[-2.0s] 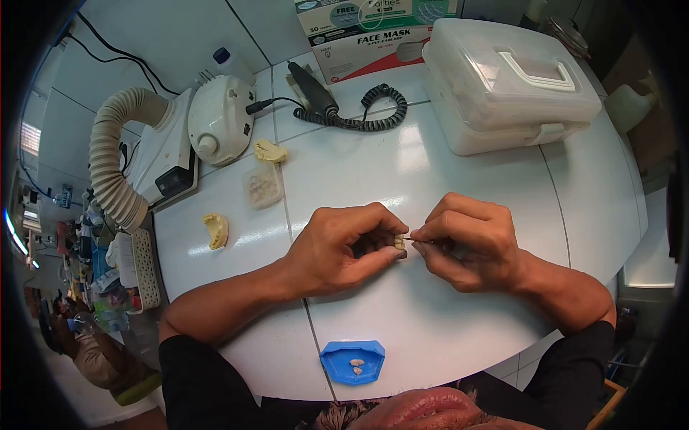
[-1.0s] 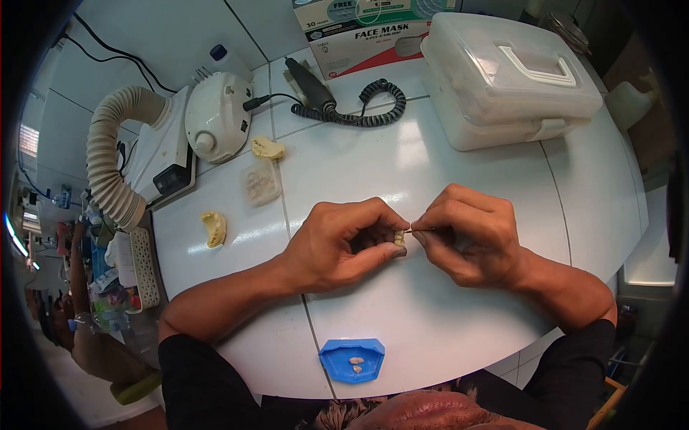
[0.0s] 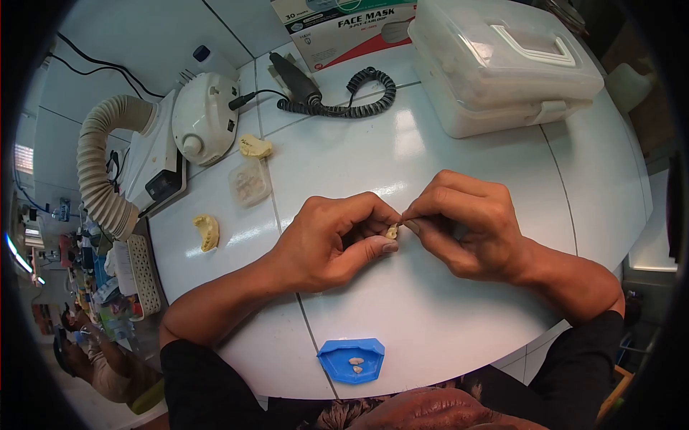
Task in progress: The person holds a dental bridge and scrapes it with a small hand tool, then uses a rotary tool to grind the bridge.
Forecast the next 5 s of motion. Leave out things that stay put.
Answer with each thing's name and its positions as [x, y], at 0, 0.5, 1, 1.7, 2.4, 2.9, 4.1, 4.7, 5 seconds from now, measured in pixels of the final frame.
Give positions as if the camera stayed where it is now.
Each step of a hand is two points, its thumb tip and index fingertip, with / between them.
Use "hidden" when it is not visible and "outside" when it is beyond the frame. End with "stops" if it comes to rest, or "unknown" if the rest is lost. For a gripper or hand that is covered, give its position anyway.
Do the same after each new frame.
thin metal hand tool: [404, 221] [414, 221] [408, 223] [409, 227] [402, 226] [402, 226] [403, 227] [411, 233] [407, 235]
right hand: [425, 222]/[417, 218] [428, 222]/[427, 218] [425, 226]/[422, 221] [422, 231]/[423, 226] [417, 229]/[414, 222] [417, 231]/[410, 221] [418, 231]/[414, 222] [426, 233]/[423, 231] [421, 236]/[417, 232]

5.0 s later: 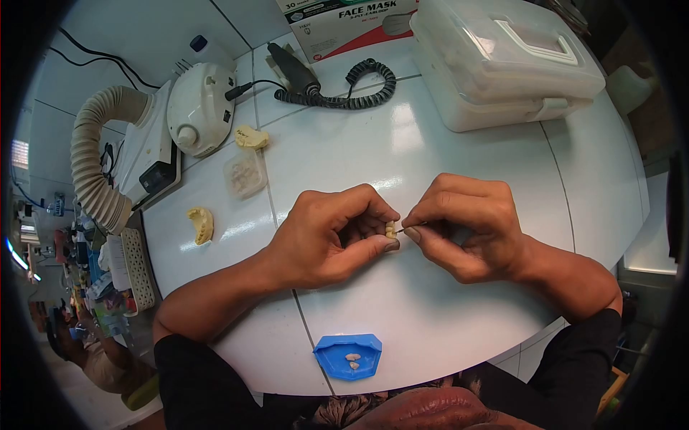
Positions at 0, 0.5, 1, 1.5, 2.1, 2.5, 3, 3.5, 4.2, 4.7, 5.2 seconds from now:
right hand: [420, 230]/[417, 225] [419, 232]/[413, 224] [419, 237]/[416, 234] [418, 236]/[420, 231] [416, 235]/[418, 231] [423, 237]/[425, 236] [424, 235]/[427, 234] [425, 238]/[430, 236] stops

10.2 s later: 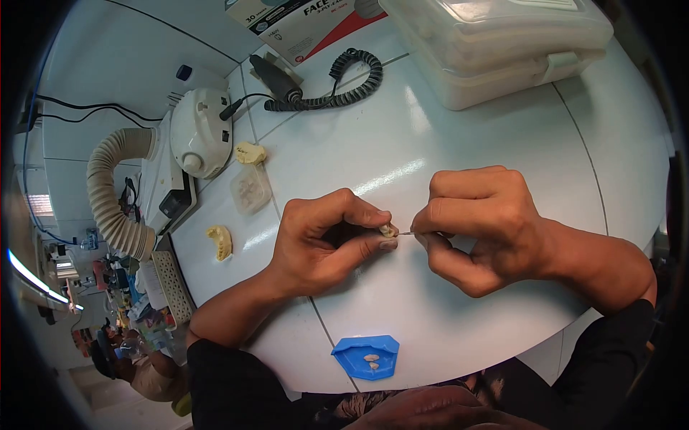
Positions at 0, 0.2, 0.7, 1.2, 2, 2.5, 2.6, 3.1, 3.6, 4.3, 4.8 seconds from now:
small ivory dental bridge: [389, 230] [389, 230] [392, 234] [391, 232] [391, 231] [384, 213] [385, 213] [386, 214] [383, 209] [382, 207] [377, 212]
thin metal hand tool: [411, 233] [410, 232] [404, 237] [405, 233] [405, 231] [408, 214] [407, 210] [408, 217] [408, 209] stops
left hand: [381, 242]/[379, 225] [381, 242]/[379, 225] [384, 245]/[384, 227] [386, 244]/[387, 226] [388, 241]/[387, 226] [382, 229]/[388, 202] [383, 232]/[389, 202] [385, 232]/[393, 201] [382, 227]/[391, 196] [378, 222]/[385, 202] [377, 225]/[370, 209]
right hand: [438, 240]/[442, 233] [435, 240]/[438, 233] [429, 245]/[435, 240] [432, 233]/[428, 234] [433, 234]/[430, 234] [435, 217]/[434, 217] [431, 214]/[431, 214] [428, 219]/[427, 220] [430, 213]/[428, 211] [427, 212]/[426, 210] [424, 216]/[420, 213]

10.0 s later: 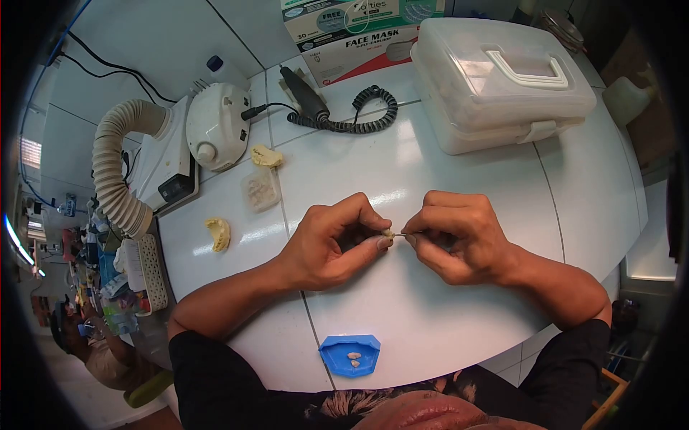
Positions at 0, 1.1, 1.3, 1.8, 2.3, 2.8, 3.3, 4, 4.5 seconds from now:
small ivory dental bridge: [388, 233] [389, 234] [389, 233] [388, 234] [380, 223] [386, 225] [389, 243] [396, 258] [398, 265]
thin metal hand tool: [404, 234] [405, 232] [404, 233] [404, 232] [407, 219] [436, 214] [409, 223] [402, 245] [400, 245]
left hand: [379, 246]/[378, 233] [380, 245]/[382, 233] [381, 245]/[384, 232] [379, 244]/[382, 232] [379, 231]/[382, 213] [383, 239]/[385, 218] [385, 256]/[380, 238] [387, 266]/[392, 255] [388, 271]/[389, 264]
right hand: [424, 239]/[419, 237] [423, 236]/[418, 233] [420, 236]/[417, 234] [423, 232]/[420, 231] [421, 219]/[419, 219] [418, 219]/[419, 214] [406, 241]/[409, 236] [410, 259]/[415, 256] [407, 257]/[414, 257]

